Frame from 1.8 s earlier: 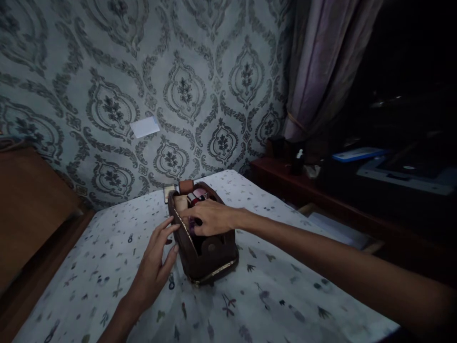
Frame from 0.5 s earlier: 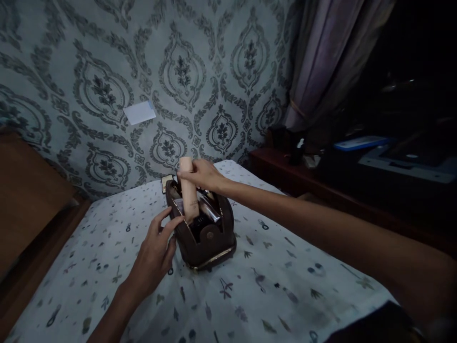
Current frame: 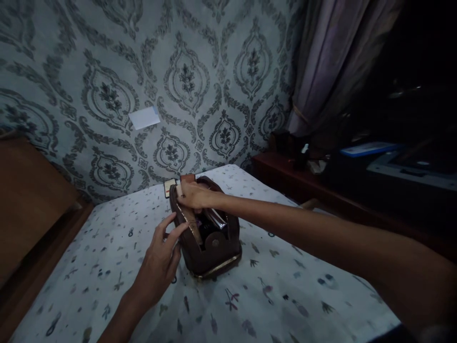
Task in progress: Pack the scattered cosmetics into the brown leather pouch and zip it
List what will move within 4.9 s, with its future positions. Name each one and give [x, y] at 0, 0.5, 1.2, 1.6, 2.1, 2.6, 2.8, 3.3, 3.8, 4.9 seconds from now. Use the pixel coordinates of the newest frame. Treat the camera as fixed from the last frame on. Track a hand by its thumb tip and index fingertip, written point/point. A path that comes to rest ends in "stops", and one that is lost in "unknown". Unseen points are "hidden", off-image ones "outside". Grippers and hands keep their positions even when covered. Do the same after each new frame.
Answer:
silver tube with red band: [216, 217] [216, 217] [212, 211] stops
left hand: [175, 242]/[189, 223] [175, 243]/[188, 223] [182, 237]/[181, 213] [178, 237]/[178, 215] [178, 237]/[178, 215] [177, 235]/[177, 215] [176, 228]/[174, 211] [177, 211]/[174, 200] [171, 191]/[172, 184] [165, 201]/[165, 193]

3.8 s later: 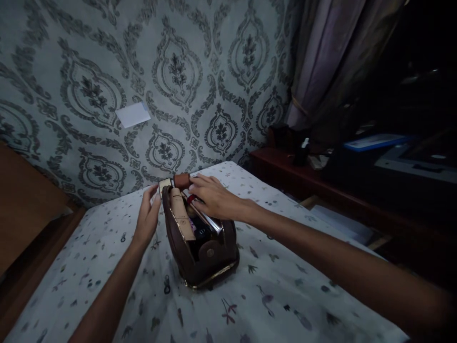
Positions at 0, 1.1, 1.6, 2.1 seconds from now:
left hand: [160, 195]/[162, 186] [155, 207]/[156, 197] [164, 211]/[165, 199] [159, 196]/[165, 187]
right hand: [194, 202]/[189, 197] [198, 180]/[198, 173] [198, 184]/[194, 183] [190, 172]/[188, 181]

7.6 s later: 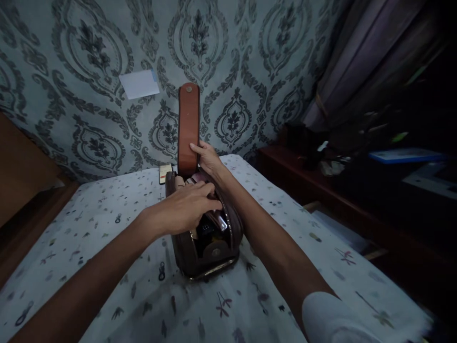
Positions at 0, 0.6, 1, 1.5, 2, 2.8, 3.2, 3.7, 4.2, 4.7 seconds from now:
silver tube with red band: [214, 214] [207, 211] [202, 216] [198, 197] [199, 199] [210, 212] [208, 211] [207, 213] [203, 207] [211, 208]
left hand: [198, 208]/[215, 215] [195, 204]/[209, 208] [194, 221]/[206, 215] [195, 231]/[206, 227] [201, 246]/[197, 238] [214, 203]/[217, 201] [208, 189]/[211, 183] [218, 208]/[214, 191] [192, 179]/[199, 177] [184, 177]/[192, 180]

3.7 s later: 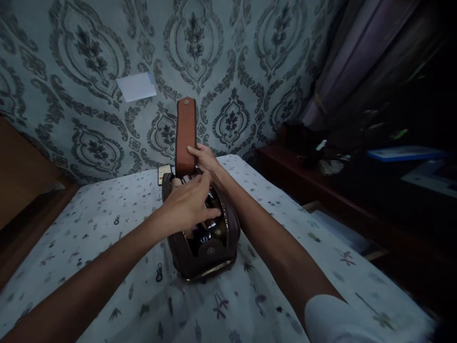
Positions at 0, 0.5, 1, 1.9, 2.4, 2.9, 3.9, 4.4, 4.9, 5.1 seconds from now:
left hand: [213, 208]/[210, 191] [187, 179]/[195, 177] [180, 177]/[189, 180] [176, 167]/[183, 164] [175, 176]/[181, 171] [175, 179]/[181, 174] [174, 167]/[173, 167] [181, 169]/[180, 170] [183, 166]/[181, 167] [184, 164]/[183, 165]
right hand: [185, 147]/[185, 143] [184, 147]/[185, 143] [184, 147]/[184, 141] [189, 164]/[188, 159] [190, 176]/[185, 170] [195, 179]/[184, 174] [193, 178]/[183, 174] stops

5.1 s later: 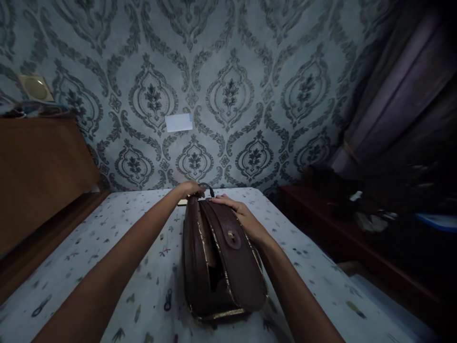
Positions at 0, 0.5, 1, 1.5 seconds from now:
right hand: [218, 206]/[209, 201] [218, 210]/[210, 199] [218, 209]/[211, 199] [226, 219]/[214, 206]

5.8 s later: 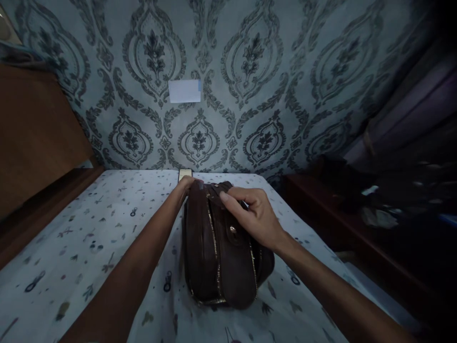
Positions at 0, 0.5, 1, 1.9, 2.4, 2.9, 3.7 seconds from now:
right hand: [221, 192]/[247, 211] [226, 215]/[251, 240] [227, 218]/[253, 245] [227, 212]/[247, 245] [232, 238]/[262, 272] [229, 262]/[246, 293] [238, 287]/[253, 315]

